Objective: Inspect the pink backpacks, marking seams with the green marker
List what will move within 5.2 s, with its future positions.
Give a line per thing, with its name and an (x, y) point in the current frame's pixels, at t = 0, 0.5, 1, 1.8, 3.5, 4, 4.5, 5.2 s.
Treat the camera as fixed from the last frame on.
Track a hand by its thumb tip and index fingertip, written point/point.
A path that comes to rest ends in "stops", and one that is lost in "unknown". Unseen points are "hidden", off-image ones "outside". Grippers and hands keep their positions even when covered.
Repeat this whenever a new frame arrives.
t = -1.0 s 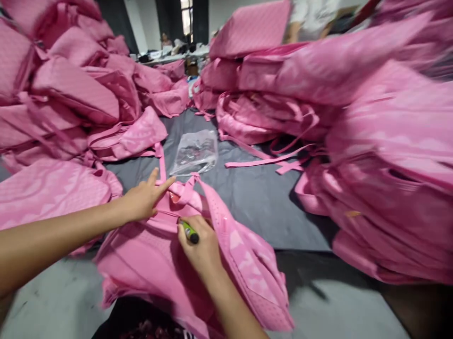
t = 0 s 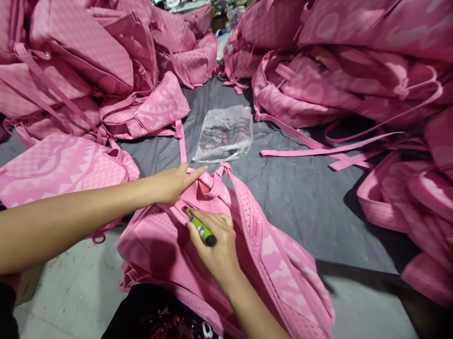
green marker: (201, 228) (197, 222) (198, 220) (194, 218) hidden (297, 186) (286, 196) (247, 231)
pink patterned backpack: (219, 259) (219, 254) (217, 254) (213, 251) (225, 207) (228, 215) (204, 225) (194, 260)
clear plastic bag of dark parts: (225, 135) (225, 135) (225, 135) (225, 135) (247, 150) (249, 153) (246, 152) (237, 152)
right hand: (190, 222)/(186, 212) (187, 214)/(184, 205) (187, 212)/(184, 203) (188, 213)/(184, 202) (264, 166)/(270, 164) (263, 174)/(265, 171) unknown

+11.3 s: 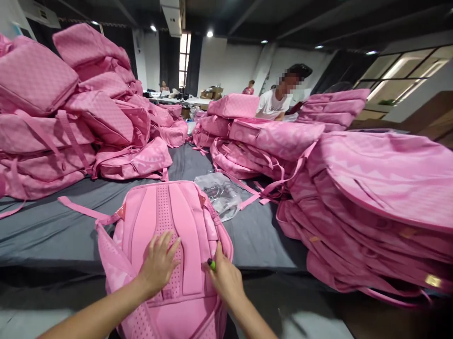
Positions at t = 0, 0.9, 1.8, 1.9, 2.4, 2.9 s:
green marker: (211, 264) (220, 278) (221, 260) (221, 259) (219, 254) (213, 247)
pink patterned backpack: (166, 254) (165, 261) (160, 247) (159, 247) (151, 249) (158, 228)
left hand: (182, 253)/(184, 236) (190, 210)/(182, 202) (196, 245)/(193, 244) (197, 245)/(193, 243) (195, 241)/(197, 243) (192, 238)/(198, 243)
right hand: (213, 262)/(219, 243) (218, 276)/(217, 269) (203, 247)/(203, 248) (202, 246)/(203, 248) (201, 241)/(201, 248) (200, 238)/(203, 249)

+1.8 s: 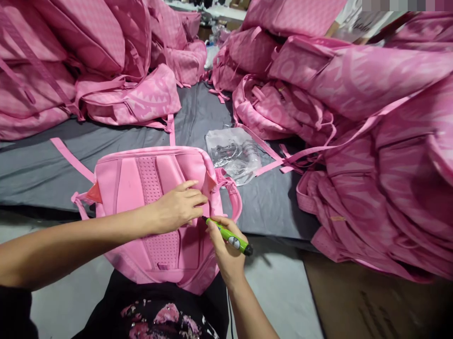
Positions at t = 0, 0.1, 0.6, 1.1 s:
green marker: (231, 238) (230, 237) (230, 231) (221, 220)
pink patterned backpack: (157, 215) (156, 214) (146, 218) (156, 193)
right hand: (209, 221)/(209, 220) (209, 220)/(209, 220) (209, 215)/(207, 221) (207, 209)/(209, 220)

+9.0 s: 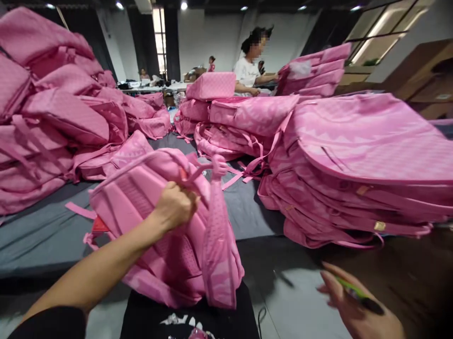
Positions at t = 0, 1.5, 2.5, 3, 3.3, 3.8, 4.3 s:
green marker: (356, 293) (215, 223) (213, 232) (214, 229) (214, 227) (214, 225) (214, 213)
pink patterned backpack: (166, 226) (172, 228) (187, 244) (193, 243) (197, 243) (202, 242) (197, 235)
left hand: (200, 200)/(194, 203) (191, 210)/(185, 203) (195, 207)/(202, 176) unknown
right hand: (316, 274)/(313, 261) (205, 210)/(207, 197) (199, 224)/(194, 214) unknown

